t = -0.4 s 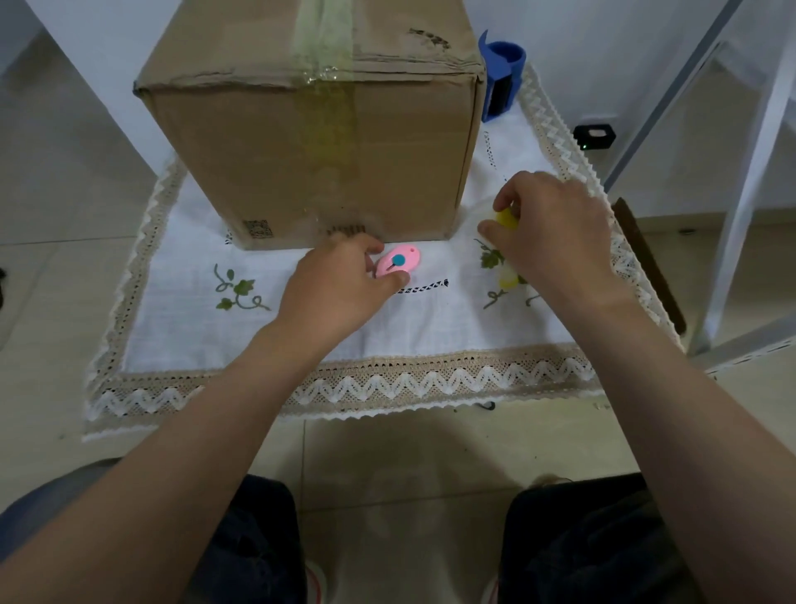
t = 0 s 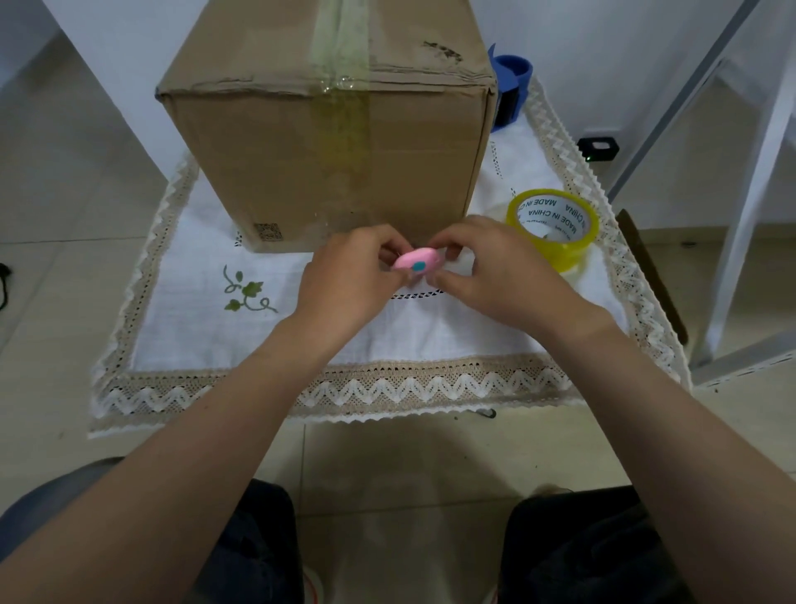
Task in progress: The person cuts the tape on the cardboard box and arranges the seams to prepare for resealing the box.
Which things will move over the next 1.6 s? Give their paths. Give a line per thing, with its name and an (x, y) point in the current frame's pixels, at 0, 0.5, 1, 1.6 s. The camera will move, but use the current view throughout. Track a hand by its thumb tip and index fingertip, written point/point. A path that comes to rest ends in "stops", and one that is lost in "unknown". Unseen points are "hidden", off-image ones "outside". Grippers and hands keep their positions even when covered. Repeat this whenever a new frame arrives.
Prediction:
pink oval mini cutter: (418, 262) (515, 190) (488, 199) (486, 243)
left hand: (419, 274)/(413, 260) (407, 235)/(422, 244) (403, 236)/(418, 245) (383, 219)/(396, 235)
right hand: (426, 273)/(430, 252) (527, 192)/(512, 196) (503, 193)/(488, 210) (492, 236)/(483, 202)

